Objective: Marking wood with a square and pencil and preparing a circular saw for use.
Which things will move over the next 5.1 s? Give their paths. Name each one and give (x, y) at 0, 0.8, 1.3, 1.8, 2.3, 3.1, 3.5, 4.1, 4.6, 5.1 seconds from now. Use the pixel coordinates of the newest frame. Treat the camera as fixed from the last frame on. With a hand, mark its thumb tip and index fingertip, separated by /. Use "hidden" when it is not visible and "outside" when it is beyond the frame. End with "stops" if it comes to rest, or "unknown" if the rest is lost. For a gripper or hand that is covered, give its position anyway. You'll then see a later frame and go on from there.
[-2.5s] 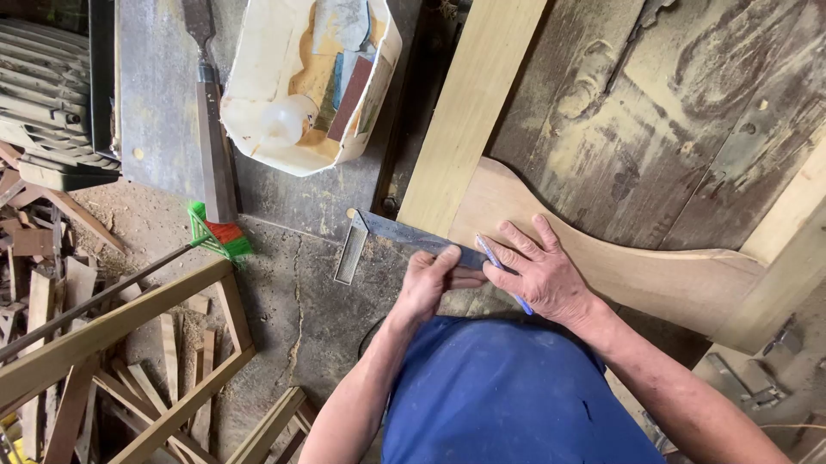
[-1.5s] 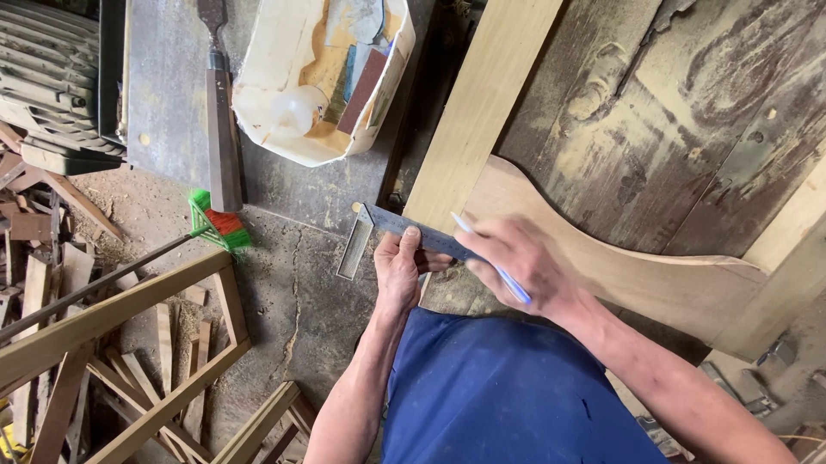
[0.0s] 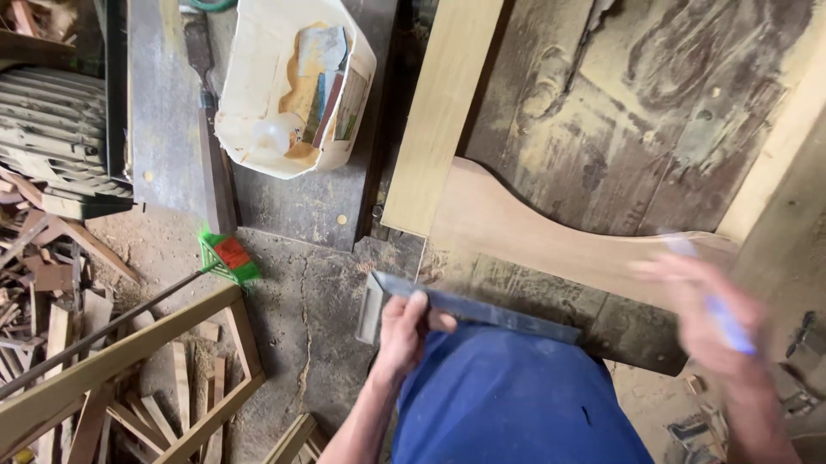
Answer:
metal try square: (439, 304) outside outside outside outside outside outside outside outside outside
blue ballpoint pen: (716, 303) outside outside outside outside outside outside outside outside outside
left hand: (423, 292)/(446, 308) outside outside outside outside outside outside outside outside outside
right hand: (670, 286)/(652, 271) outside outside outside outside outside outside outside outside outside

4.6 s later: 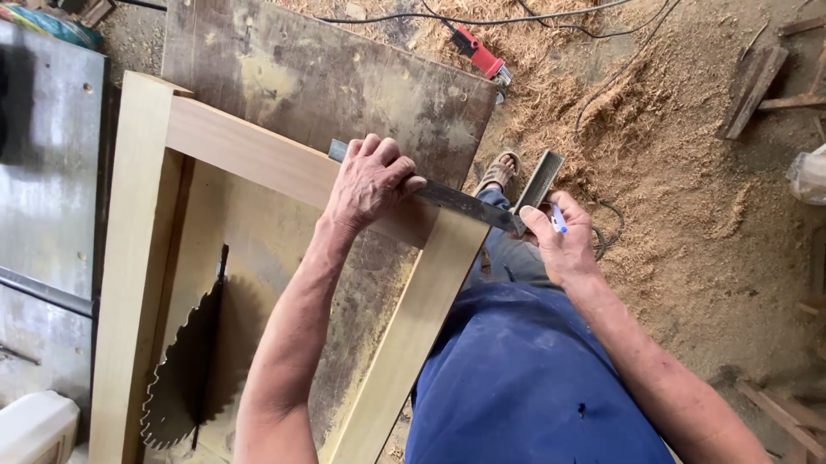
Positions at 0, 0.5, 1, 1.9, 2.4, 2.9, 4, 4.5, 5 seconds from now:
blue ballpoint pen: (558, 218) (562, 214) (508, 212) (510, 215) (512, 212) (512, 214) (529, 250) (480, 246) (579, 281)
left hand: (426, 179)/(405, 173) (431, 191)/(412, 171) (430, 191)/(411, 172) (423, 193)/(408, 152) (427, 192)/(409, 159) (429, 191)/(411, 162) (428, 193)/(410, 162) stops
right hand: (520, 208)/(528, 203) (534, 202)/(542, 192) (487, 216)/(492, 209) (491, 222)/(495, 214) (488, 219)/(497, 214) (490, 225)/(493, 213) (501, 239)/(498, 236) (459, 232)/(454, 224) (535, 225)/(546, 218)

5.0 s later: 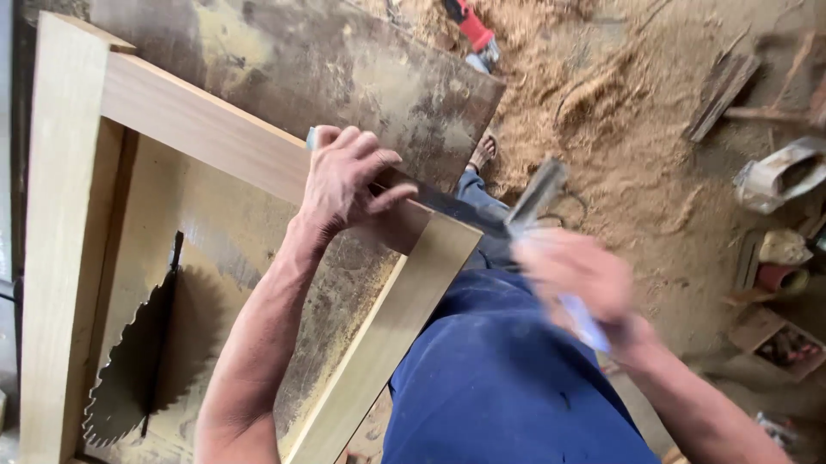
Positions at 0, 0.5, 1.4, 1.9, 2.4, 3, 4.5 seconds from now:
metal try square: (452, 206) (77, 92) (301, 295) (235, 150) (187, 121) (337, 78) (236, 60)
blue ballpoint pen: (574, 313) (697, 83) (336, 155) (196, 128) outside outside outside
left hand: (419, 189)/(398, 164) (139, 153)/(155, 152) (353, 271)/(284, 332) (287, 172)/(246, 182) (240, 152)/(228, 150) (333, 110)/(332, 104) (299, 109)/(304, 99)
right hand: (534, 249)/(547, 244) (657, 72)/(645, 81) (336, 166)/(309, 190) (257, 103)/(205, 157) (103, 39)/(52, 39) (82, 31)/(54, 23) outside/(33, 31)

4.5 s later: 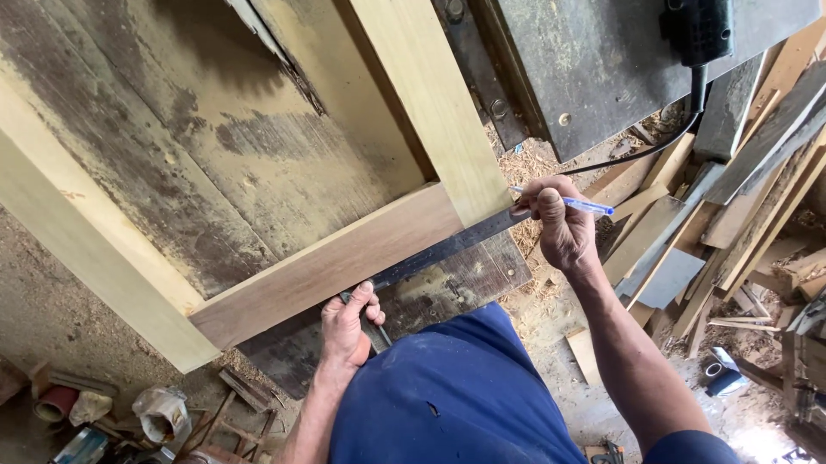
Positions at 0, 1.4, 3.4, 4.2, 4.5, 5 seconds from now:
metal try square: (426, 260) (427, 259) hidden outside stops
wooden frame with a curved rail: (232, 148) (232, 148) (240, 96) (212, 193) (214, 217) (105, 83)
left hand: (370, 282)/(371, 297) (369, 284)/(370, 295) (169, 300)/(176, 301) (178, 318)/(207, 295) (171, 283)/(186, 267) (30, 177)/(76, 169)
right hand: (541, 191)/(520, 190) (523, 185)/(515, 204) (450, 5)/outside (363, 285)/(323, 243) (302, 296)/(299, 283) (321, 310)/(311, 277)

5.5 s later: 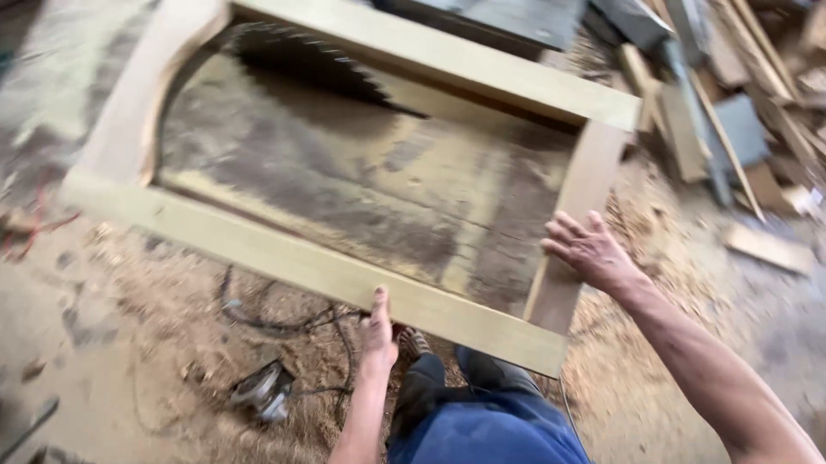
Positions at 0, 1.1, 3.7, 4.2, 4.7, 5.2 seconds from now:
wooden frame with a curved rail: (361, 161) (353, 157) (380, 96) (425, 94) stops
left hand: (384, 281)/(382, 316) (379, 263)/(357, 280) (410, 290)/(385, 289) outside outside (268, 446)/(271, 453)
right hand: (576, 262)/(549, 247) (570, 291)/(571, 287) unknown

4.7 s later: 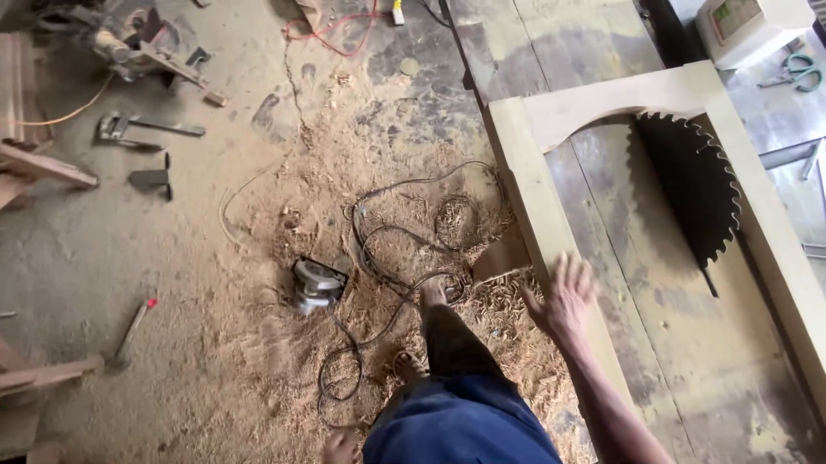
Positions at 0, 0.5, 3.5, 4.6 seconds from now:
wooden-handled bow saw: hidden hidden outside (445, 74)
left hand: (354, 430)/(356, 435) (310, 330)/(303, 335) outside (481, 97)/(470, 89)
right hand: (522, 287)/(563, 252) (477, 120)/(523, 93) outside (426, 74)/(410, 73)

